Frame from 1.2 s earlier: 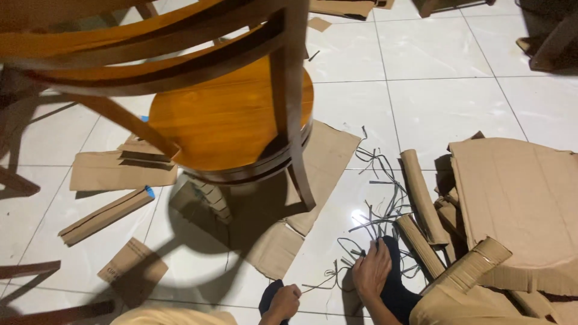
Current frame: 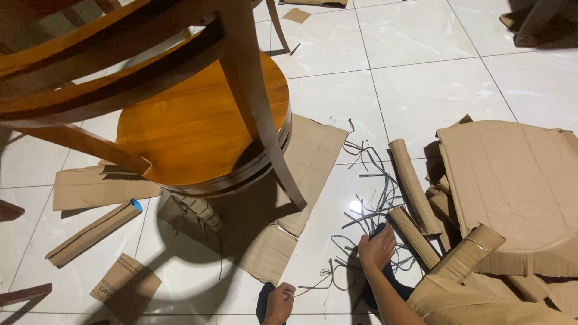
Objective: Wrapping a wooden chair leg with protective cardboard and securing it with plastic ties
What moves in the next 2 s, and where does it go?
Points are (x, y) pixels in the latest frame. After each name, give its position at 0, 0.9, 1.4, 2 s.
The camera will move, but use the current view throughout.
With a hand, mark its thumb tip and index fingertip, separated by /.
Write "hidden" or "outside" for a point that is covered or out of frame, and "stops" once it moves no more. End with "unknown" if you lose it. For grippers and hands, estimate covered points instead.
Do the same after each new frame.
left hand: (288, 297)/(293, 292) (298, 290)/(304, 288) stops
right hand: (365, 237)/(388, 224) (368, 235)/(390, 230) (417, 213)/(430, 211) (416, 216)/(427, 218)

